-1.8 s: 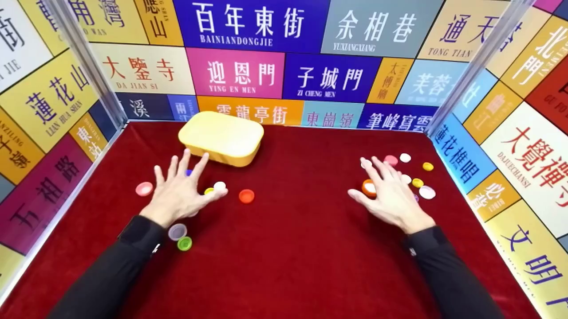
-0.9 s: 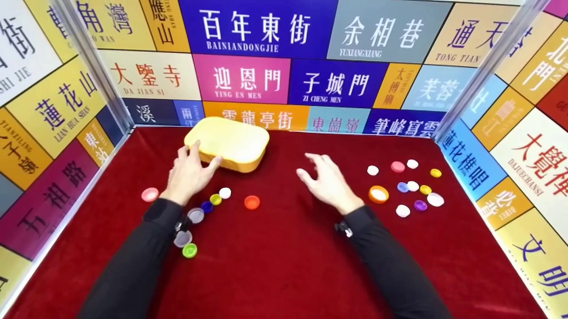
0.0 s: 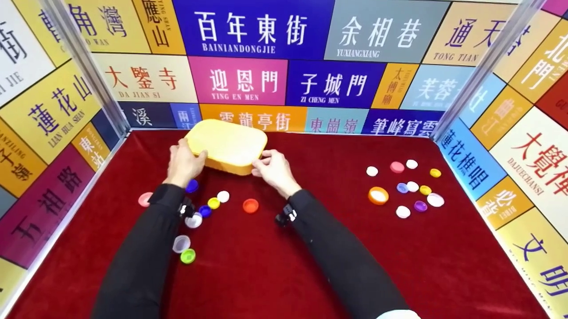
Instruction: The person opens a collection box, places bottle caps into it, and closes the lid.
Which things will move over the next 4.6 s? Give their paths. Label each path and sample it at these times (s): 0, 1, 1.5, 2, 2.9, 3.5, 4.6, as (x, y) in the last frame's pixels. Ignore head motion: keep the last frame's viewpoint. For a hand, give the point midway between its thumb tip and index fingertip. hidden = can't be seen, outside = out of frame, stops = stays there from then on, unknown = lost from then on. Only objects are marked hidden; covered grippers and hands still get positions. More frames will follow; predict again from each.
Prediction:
yellow plastic box: (227, 154) (238, 160) (252, 166) (271, 173) (296, 186) (301, 202) (305, 229)
yellow plastic lid: (226, 142) (238, 147) (252, 154) (271, 160) (296, 175) (300, 191) (304, 219)
left hand: (202, 142) (213, 147) (219, 151) (239, 162) (262, 178) (266, 194) (266, 215)
right hand: (263, 154) (277, 156) (295, 159) (314, 163) (341, 174) (349, 187) (357, 216)

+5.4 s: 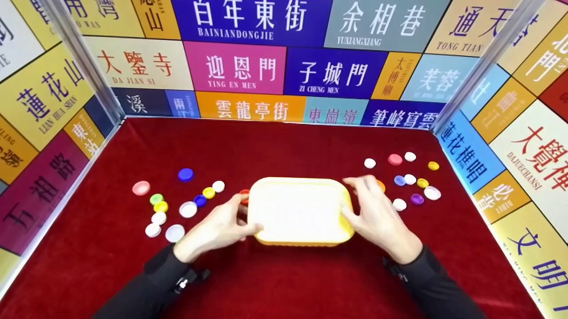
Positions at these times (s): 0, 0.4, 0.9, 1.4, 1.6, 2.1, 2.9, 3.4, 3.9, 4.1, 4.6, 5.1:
yellow plastic lid: (300, 210) (300, 210) (302, 210) (302, 207) (304, 204) (307, 193) (311, 148) (330, 130) (330, 146) (329, 149) stops
left hand: (263, 206) (265, 207) (265, 206) (266, 203) (265, 199) (262, 195) stops
right hand: (348, 190) (314, 228) (314, 233) (316, 229) (319, 221) (329, 196) (346, 151) (355, 134) (351, 151) (353, 157) (353, 159) (355, 154)

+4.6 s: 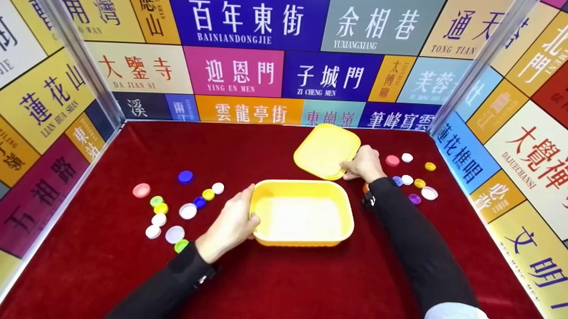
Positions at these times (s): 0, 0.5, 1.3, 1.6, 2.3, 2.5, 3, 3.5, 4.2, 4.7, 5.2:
large orange bottle cap with white inside: (367, 188) (367, 188) (367, 188) (367, 188) (367, 187) (364, 182) (338, 184) (322, 210) (320, 215) stops
right hand: (351, 160) (353, 155) (370, 174) (368, 186) (366, 181) (363, 176) (337, 181) (319, 208) (319, 203) (328, 185) (377, 180)

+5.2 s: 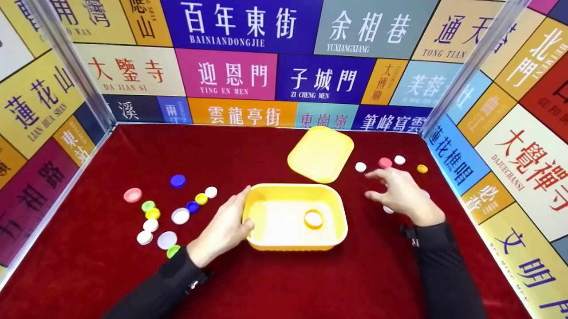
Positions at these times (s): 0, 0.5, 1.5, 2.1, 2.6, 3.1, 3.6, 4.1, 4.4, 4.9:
white bottle cap: (389, 208) (379, 202) (361, 188) (328, 212) (322, 230) (323, 235) stops
right hand: (370, 183) (381, 199) (358, 185) (326, 211) (322, 226) (321, 225) (320, 213) (333, 188) (348, 173) (358, 163)

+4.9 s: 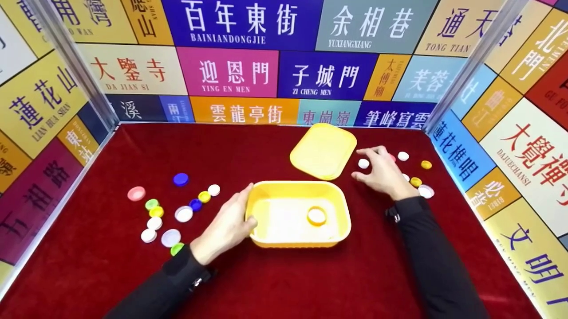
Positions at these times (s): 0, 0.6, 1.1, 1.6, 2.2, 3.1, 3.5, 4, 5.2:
white bottle cap: (363, 163) (363, 164) (363, 167) (364, 166) (355, 168) (319, 203) (303, 221) hidden hidden
right hand: (361, 159) (361, 160) (363, 160) (365, 161) (356, 162) (318, 201) (310, 215) (313, 207) (365, 153)

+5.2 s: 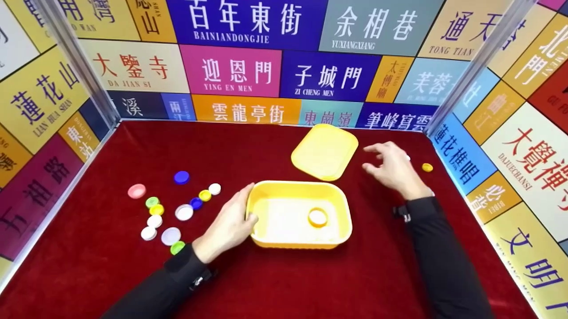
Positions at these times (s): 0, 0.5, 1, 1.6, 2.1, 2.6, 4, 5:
pink bottle cap: (390, 161) (390, 161) (386, 161) (385, 164) (376, 161) (358, 167) (301, 225) (301, 224)
right hand: (366, 154) (385, 151) (389, 158) (387, 159) (377, 153) (358, 161) (305, 215) (334, 182)

